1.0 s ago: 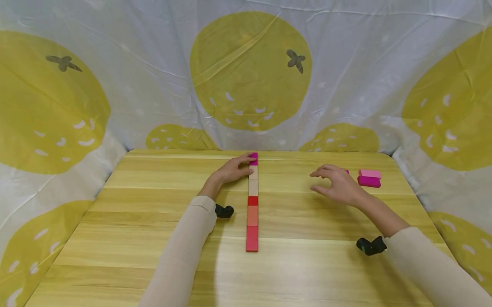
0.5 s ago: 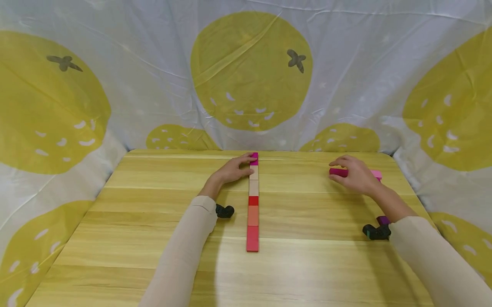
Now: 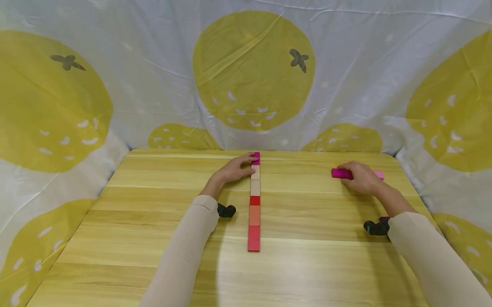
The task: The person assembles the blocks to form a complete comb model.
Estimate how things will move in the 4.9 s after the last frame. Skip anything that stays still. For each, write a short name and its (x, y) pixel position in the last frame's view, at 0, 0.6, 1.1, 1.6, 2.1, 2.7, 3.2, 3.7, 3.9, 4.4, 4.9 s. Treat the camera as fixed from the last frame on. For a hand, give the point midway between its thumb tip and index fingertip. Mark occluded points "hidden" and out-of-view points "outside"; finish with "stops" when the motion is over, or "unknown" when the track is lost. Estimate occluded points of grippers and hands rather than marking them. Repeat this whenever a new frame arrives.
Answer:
magenta block: (342, 173) (337, 170) (308, 159) (287, 160) (275, 160) (271, 158) stops
right hand: (335, 174) (330, 170) (303, 160) (281, 159) (269, 158) (270, 155) (268, 155) (268, 154) (268, 154) (275, 154) (287, 158)

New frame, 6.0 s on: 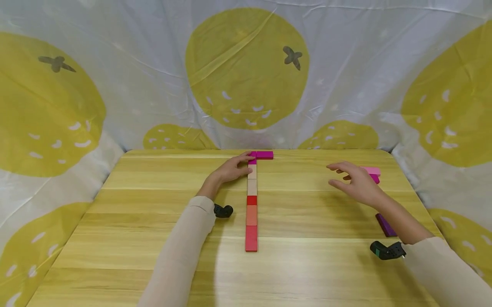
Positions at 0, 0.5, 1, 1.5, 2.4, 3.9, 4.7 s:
dark purple block: (385, 226) (385, 226) (385, 226) (387, 221) (346, 197) (271, 166) (265, 166)
right hand: (324, 175) (351, 192) (373, 212) (379, 221) (337, 198) (262, 166) (256, 166)

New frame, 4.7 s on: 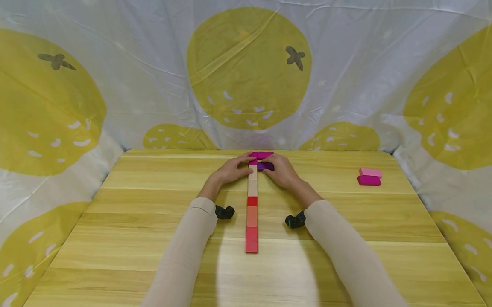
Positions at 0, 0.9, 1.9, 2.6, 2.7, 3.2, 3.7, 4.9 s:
magenta block: (369, 181) (369, 181) (369, 181) (369, 180) (369, 180) (370, 180) (369, 181) (314, 173)
right hand: (257, 166) (258, 166) (309, 162) (338, 168) (343, 170) (361, 180) (361, 182) (305, 175)

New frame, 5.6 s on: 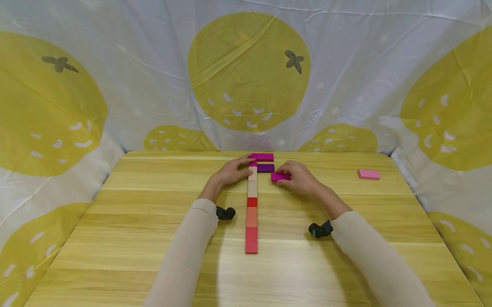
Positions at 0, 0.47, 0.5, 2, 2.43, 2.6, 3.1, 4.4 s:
magenta block: (281, 177) (270, 180) stops
right hand: (271, 179) (260, 181) (260, 181) (256, 181) (261, 178) (265, 177) (283, 173) (334, 169)

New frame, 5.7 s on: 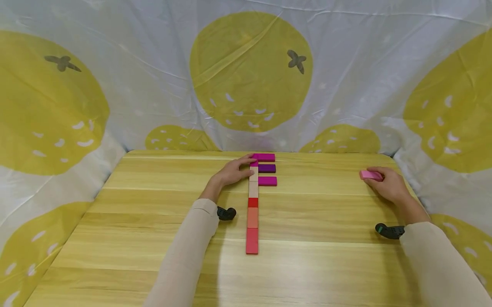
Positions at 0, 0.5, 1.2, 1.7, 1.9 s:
light pink block: (371, 175) (367, 176) (344, 177) (320, 182) (311, 184)
right hand: (363, 174) (358, 174) (336, 177) (312, 183) (303, 184)

